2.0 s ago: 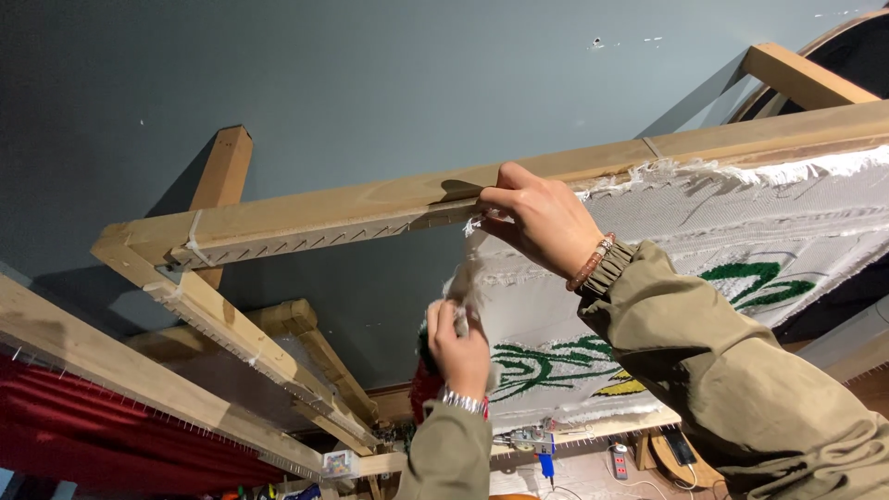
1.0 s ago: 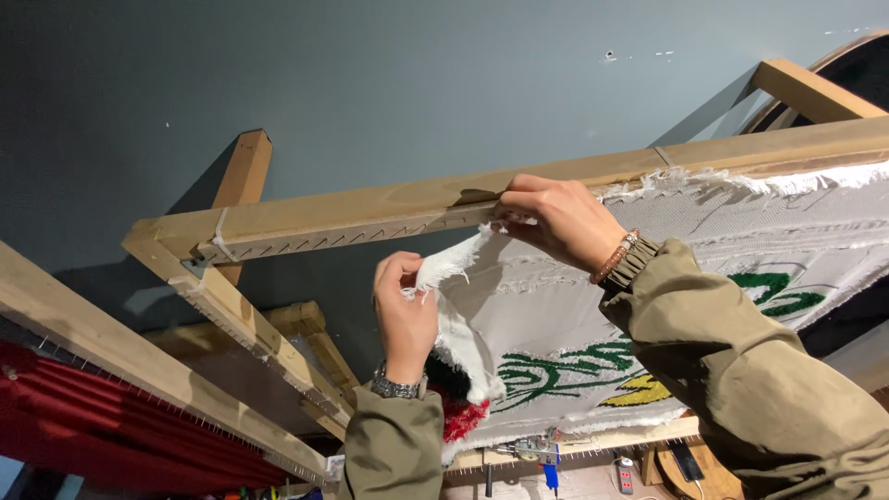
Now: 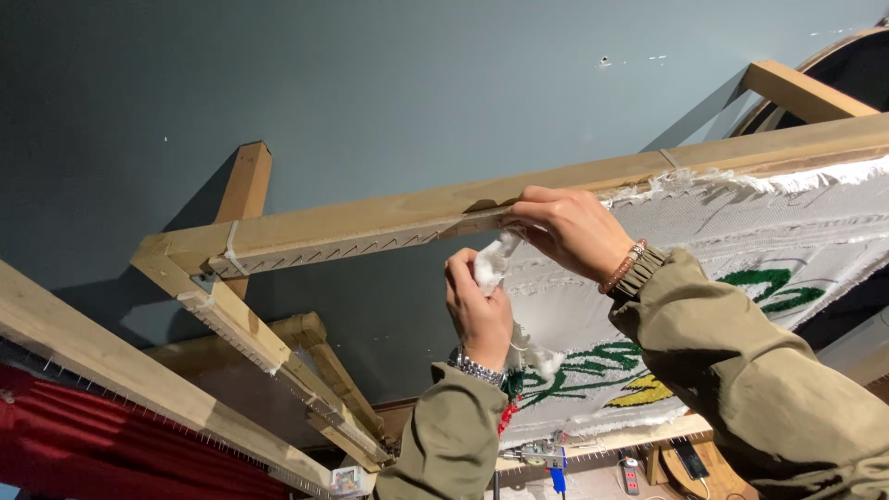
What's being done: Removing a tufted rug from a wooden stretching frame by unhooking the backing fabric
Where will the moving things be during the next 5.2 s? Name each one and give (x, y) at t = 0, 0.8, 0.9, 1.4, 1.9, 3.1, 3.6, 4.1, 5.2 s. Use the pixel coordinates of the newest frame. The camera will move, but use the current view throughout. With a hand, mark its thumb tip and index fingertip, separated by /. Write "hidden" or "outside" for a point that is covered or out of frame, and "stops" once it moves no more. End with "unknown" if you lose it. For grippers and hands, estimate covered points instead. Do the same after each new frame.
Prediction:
white backing cloth with tufted strawberry and lettering: (600, 337) (603, 333) (605, 335) (601, 331) (590, 332) (625, 332) (575, 332) (550, 335) (562, 327)
left hand: (481, 278)/(478, 256) (464, 258)/(470, 241) (466, 258)/(467, 242) (466, 250)/(461, 246) (464, 251)/(451, 263) (436, 262)/(441, 258) (448, 263)/(453, 262) (432, 273)/(434, 258) (423, 257)/(420, 248)
right hand: (523, 228)/(513, 224) (518, 225)/(516, 225) (519, 226)/(516, 225) (516, 228)/(516, 215) (494, 230)/(491, 218) (474, 250)/(477, 244) (472, 244)/(476, 239) (475, 232)/(475, 229) (474, 233)/(474, 228)

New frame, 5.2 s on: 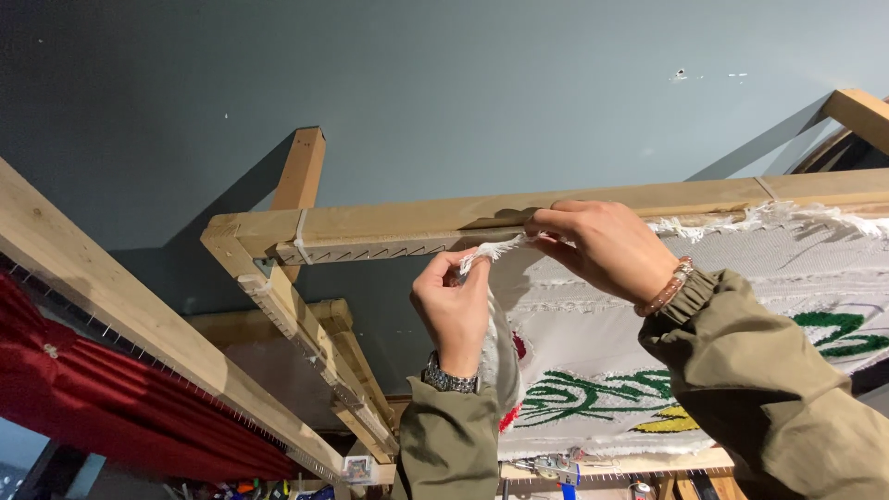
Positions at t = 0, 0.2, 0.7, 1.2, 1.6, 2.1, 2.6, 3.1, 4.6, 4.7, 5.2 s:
white backing cloth with tufted strawberry and lettering: (625, 351) (622, 350) (623, 348) (610, 348) (614, 346) (616, 349) (608, 363) (593, 354) (605, 369) (608, 366) (596, 355)
left hand: (481, 262)/(478, 252) (476, 260)/(476, 250) (474, 253)/(474, 251) (472, 254)/(473, 258) (473, 260)/(471, 260) (471, 257)/(471, 260) (484, 253)/(469, 218) (499, 247)/(475, 227) (411, 330)/(404, 316) (406, 328)/(396, 321) (366, 296)/(364, 293)
right hand: (539, 243)/(539, 238) (540, 240)/(540, 236) (531, 252)/(538, 237) (528, 246)/(536, 236) (528, 236)/(539, 231) (542, 243)/(544, 233) (548, 276)/(545, 261) (496, 354)/(504, 322) (413, 307)/(402, 305) (413, 305)/(404, 305) (433, 297)/(426, 268)

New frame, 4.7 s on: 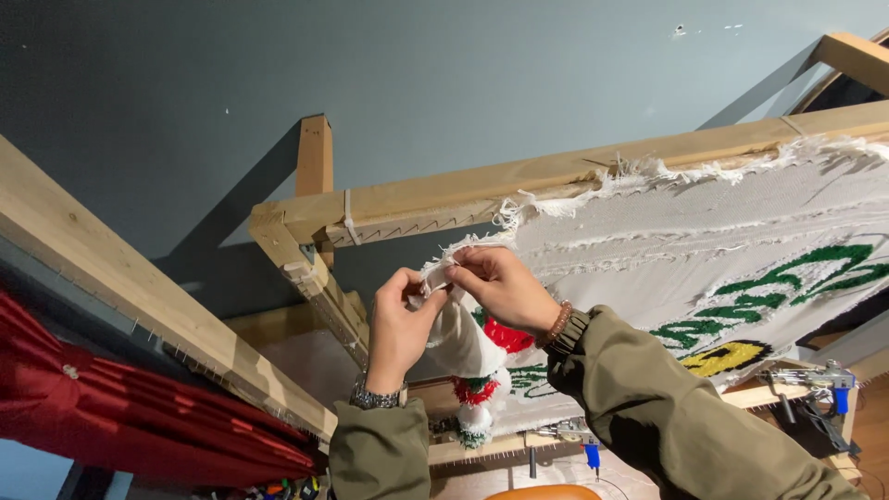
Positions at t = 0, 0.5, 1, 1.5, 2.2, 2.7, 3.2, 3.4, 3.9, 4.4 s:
white backing cloth with tufted strawberry and lettering: (646, 306) (635, 295) (598, 301) (593, 293) (597, 292) (608, 293) (603, 295) stops
left hand: (442, 297)/(432, 291) (403, 267)/(401, 264) (409, 264)/(409, 244) (406, 248)/(398, 239) (419, 251)/(416, 242) (422, 256)/(419, 246) (421, 251)/(417, 246) (421, 258)/(419, 250) (432, 272)/(431, 270) (423, 259)/(422, 256)
right hand: (451, 270)/(441, 272) (472, 259)/(462, 232) (484, 227)/(481, 225) (480, 213)/(479, 214) (505, 205)/(506, 186) (544, 201)/(540, 198) (529, 221)/(528, 206) (530, 225)/(523, 210) (535, 217)/(529, 212) (532, 213)/(529, 207)

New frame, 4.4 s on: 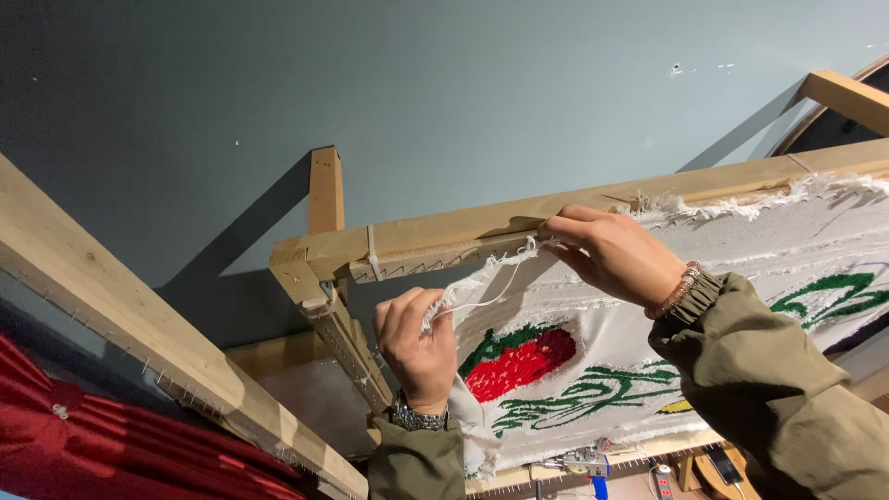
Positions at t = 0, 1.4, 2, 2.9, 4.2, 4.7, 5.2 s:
white backing cloth with tufted strawberry and lettering: (628, 336) (613, 333) (621, 335) (647, 316) (668, 319) (661, 320) (657, 324)
left hand: (442, 297)/(443, 295) (437, 270)/(431, 275) (436, 269)/(433, 274) (433, 272)/(430, 268) (406, 285)/(405, 264) (402, 275)/(402, 268) (400, 278)/(395, 270)
right hand: (553, 249)/(550, 244) (507, 258)/(508, 245) (488, 279)/(478, 248) (466, 278)/(464, 249) (467, 267)/(465, 257) (448, 271)/(450, 255) (425, 280)/(430, 261)

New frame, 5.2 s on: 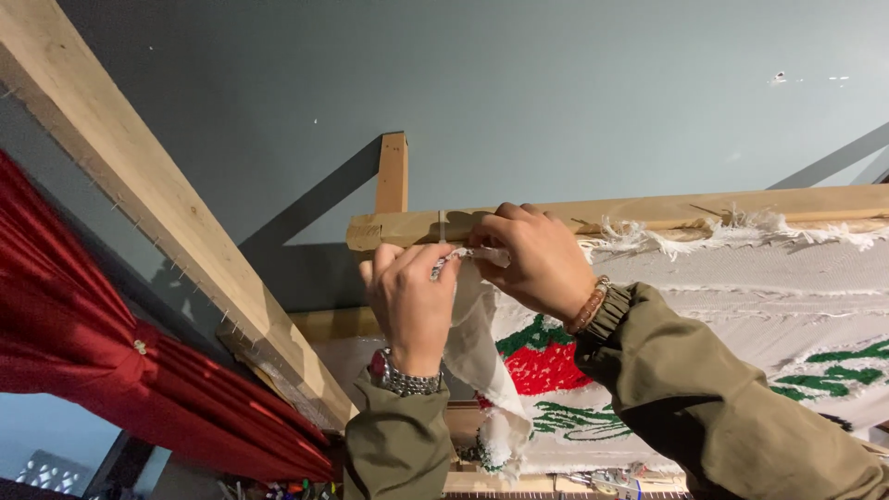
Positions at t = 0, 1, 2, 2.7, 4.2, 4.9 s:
white backing cloth with tufted strawberry and lettering: (722, 340) (692, 339) (695, 339) (697, 349) (674, 368) (655, 362)
left hand: (456, 260)/(453, 252) (405, 298)/(413, 269) (408, 294)/(397, 280) (558, 375)/(553, 373) (678, 426)/(674, 410) (563, 445)/(562, 436)
right hand: (480, 266)/(486, 248) (456, 260)/(460, 260) (477, 271)/(476, 258) (662, 323)/(670, 305) (737, 429)/(762, 403) (614, 411)/(649, 398)

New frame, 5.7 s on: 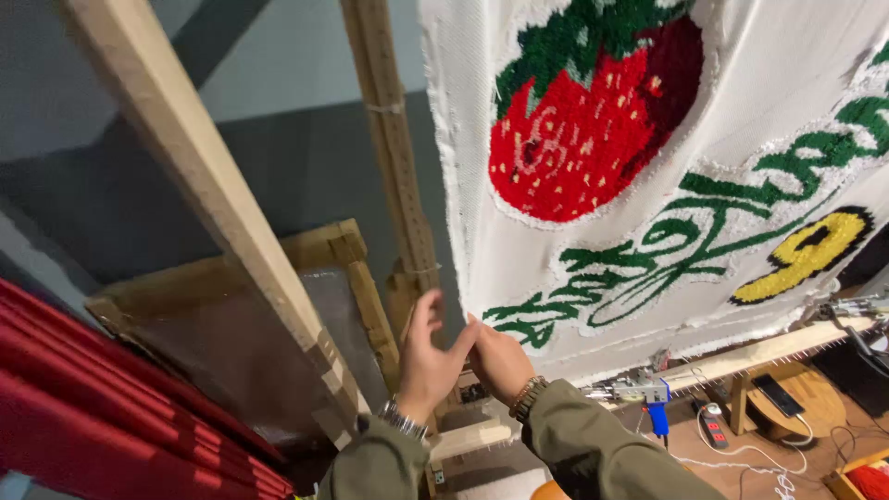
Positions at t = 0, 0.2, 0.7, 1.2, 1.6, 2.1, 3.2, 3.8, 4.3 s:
white backing cloth with tufted strawberry and lettering: (702, 174) (696, 170) (704, 144) (743, 82) (722, 97) (694, 76) (655, 64) (633, 51) (623, 49)
left hand: (476, 323)/(442, 292) (468, 255)/(433, 227) (449, 186)/(446, 198) (490, 170)/(480, 182) (502, 12)/(472, 10) outside outside outside outside
right hand: (476, 345)/(467, 329) (459, 338)/(458, 338) (453, 312)/(462, 311) (493, 40)/(451, 22) outside outside outside outside outside

